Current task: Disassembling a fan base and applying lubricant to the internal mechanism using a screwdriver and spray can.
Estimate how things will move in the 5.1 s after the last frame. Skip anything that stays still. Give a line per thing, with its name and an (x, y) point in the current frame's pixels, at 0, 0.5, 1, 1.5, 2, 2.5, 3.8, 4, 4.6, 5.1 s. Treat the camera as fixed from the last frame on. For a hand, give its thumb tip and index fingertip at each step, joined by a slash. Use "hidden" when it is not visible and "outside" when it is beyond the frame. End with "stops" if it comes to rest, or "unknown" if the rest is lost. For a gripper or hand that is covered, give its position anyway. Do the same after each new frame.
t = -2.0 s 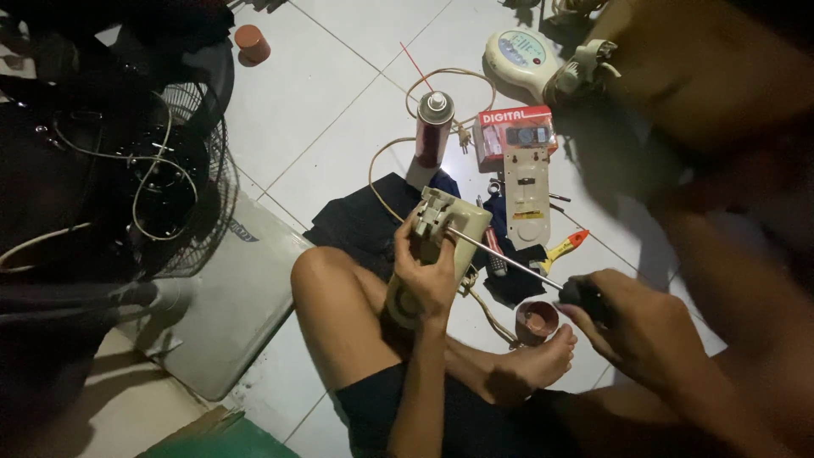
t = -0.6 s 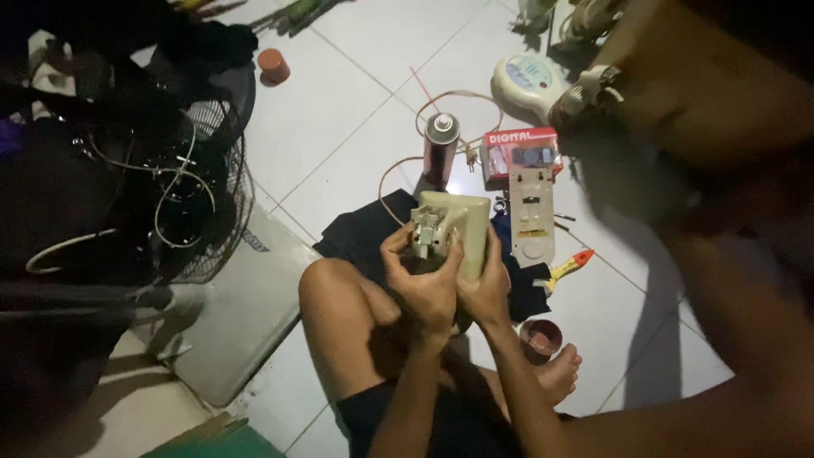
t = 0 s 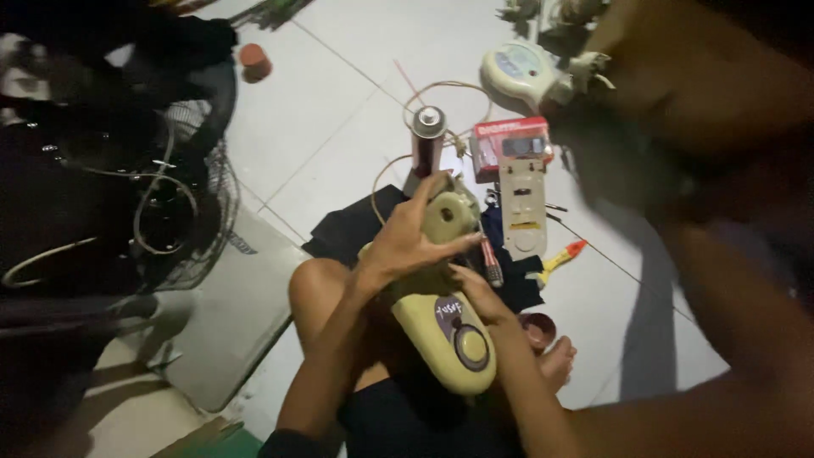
cream plastic fan base: (439, 305) (411, 297) (408, 306) (422, 312) (432, 329) (430, 329) (433, 330) (432, 330) (431, 331) (422, 322)
spray can with red straw: (427, 141) (427, 141) (415, 142) (528, 192) (540, 318) (532, 312) (528, 307) (529, 305) (526, 307) (511, 240)
left hand: (478, 246)/(453, 172) (439, 232)/(396, 169) (423, 238)/(378, 187) (436, 247)/(384, 198) (460, 259)/(415, 215) (455, 262)/(412, 218) (461, 265)/(423, 224) (459, 265)/(424, 226) (456, 265)/(420, 227) (442, 256)/(403, 218)
right hand: (448, 276)/(438, 265) (434, 177)/(466, 135) (402, 143)/(428, 103) (534, 221)/(510, 129) (524, 335)/(487, 268) (512, 329)/(478, 270) (507, 323)/(476, 272) (510, 322)/(479, 267) (507, 325)/(475, 268) (490, 259)/(479, 174)

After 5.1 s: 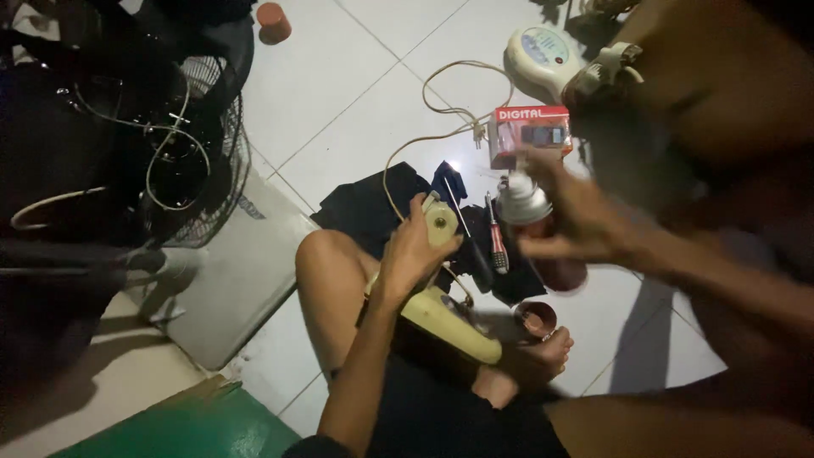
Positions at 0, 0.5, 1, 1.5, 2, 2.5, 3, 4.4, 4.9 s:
cream plastic fan base: (435, 305) (414, 310) (431, 300) (431, 315) (395, 287) (427, 286) (447, 298) (485, 328) (480, 319)
spray can with red straw: (541, 229) (404, 100) (398, 105) (402, 99) stops
small dark rag: (519, 277) (519, 277) (519, 277) (519, 277) (519, 277) (556, 272) (533, 257) (436, 271) (477, 188)
left hand: (461, 241)/(424, 200) (430, 253)/(398, 220) (422, 248)/(396, 219) (416, 259)/(423, 257) (365, 229)/(386, 228) (391, 227)/(412, 221) (414, 247)/(425, 230) (454, 288)/(437, 266) (470, 274)/(460, 249)
right hand: (514, 247)/(512, 160) (398, 108)/(403, 61) (385, 108)/(396, 64) (385, 105)/(397, 57) (519, 228)/(521, 234) (565, 261)/(567, 260) (540, 251)/(542, 251) (452, 271)/(437, 262) (485, 177)/(483, 168)

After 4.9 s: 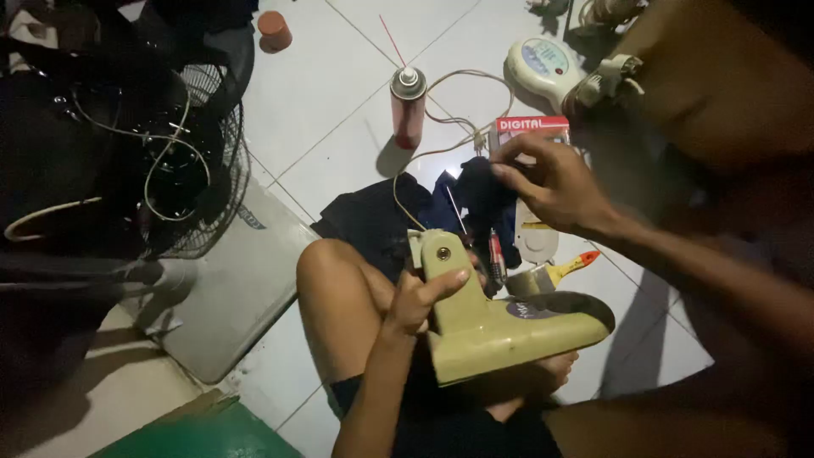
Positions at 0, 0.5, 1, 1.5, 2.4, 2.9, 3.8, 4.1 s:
cream plastic fan base: (486, 321) (477, 331) (477, 328) (463, 324) (483, 331) (485, 326) (480, 311) (487, 297)
small dark rag: (487, 188) (454, 263) (454, 261) (460, 267) (463, 263) (469, 260) (560, 308) (596, 263)
left hand: (476, 276)/(466, 251) (454, 286)/(458, 266) (456, 277)/(440, 258) (460, 272)/(455, 253) (454, 279)/(460, 261) (459, 273)/(461, 251) (460, 284)/(478, 243) (470, 263)/(501, 230)
right hand: (492, 178)/(491, 169) (456, 258)/(449, 254) (465, 268)/(447, 256) (458, 243)/(452, 258) (462, 263)/(454, 257) (471, 255)/(465, 254) (527, 326)/(497, 266) (524, 347)/(503, 278)

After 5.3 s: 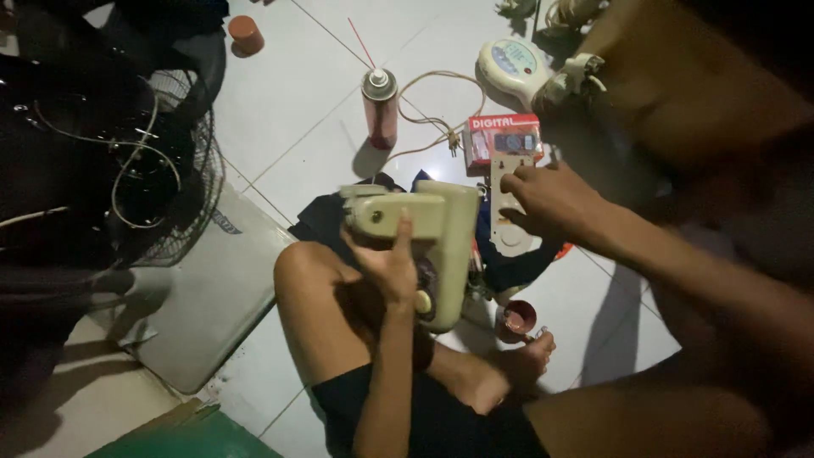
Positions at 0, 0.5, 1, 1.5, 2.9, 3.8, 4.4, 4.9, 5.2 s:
cream plastic fan base: (432, 235) (417, 249) (436, 254) (447, 269) (433, 264) (436, 262) (435, 261) (440, 262) (442, 261)
red-handled screwdriver: (476, 265) (466, 239) (504, 200) (493, 245) (508, 253) (508, 245) (506, 241) (505, 238) (514, 246)
left hand: (419, 208)/(368, 204) (395, 228)/(346, 224) (433, 230)/(386, 220) (458, 240)/(423, 220) (451, 235)/(410, 223) (447, 237)/(405, 227) (444, 236)/(403, 228) (446, 234)/(403, 225) (452, 236)/(409, 226)
right hand: (512, 216)/(509, 192) (465, 257)/(477, 239) (512, 224)/(498, 190) (527, 281)/(488, 245) (505, 260)/(511, 230) (519, 259)/(525, 241) (527, 248)/(530, 232) (526, 257)/(525, 231) (520, 261)/(516, 249)

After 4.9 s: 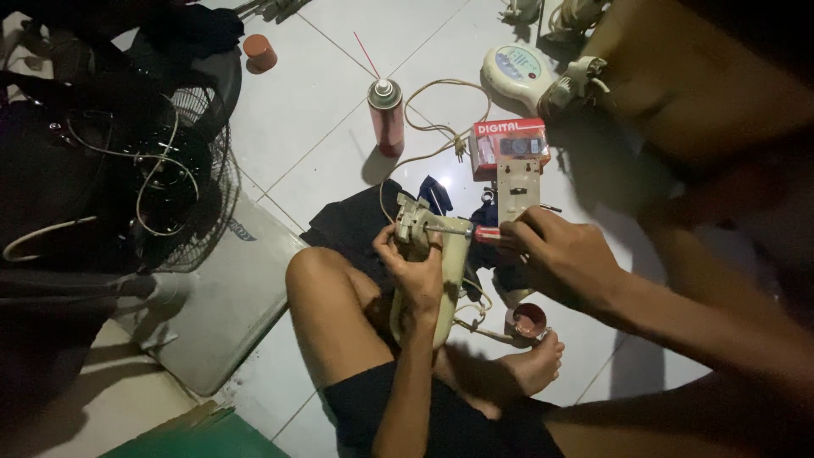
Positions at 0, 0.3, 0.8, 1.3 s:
right hand: (517, 254)/(515, 229) (510, 258)/(507, 247) (496, 263)/(485, 234) (492, 254)/(486, 249)

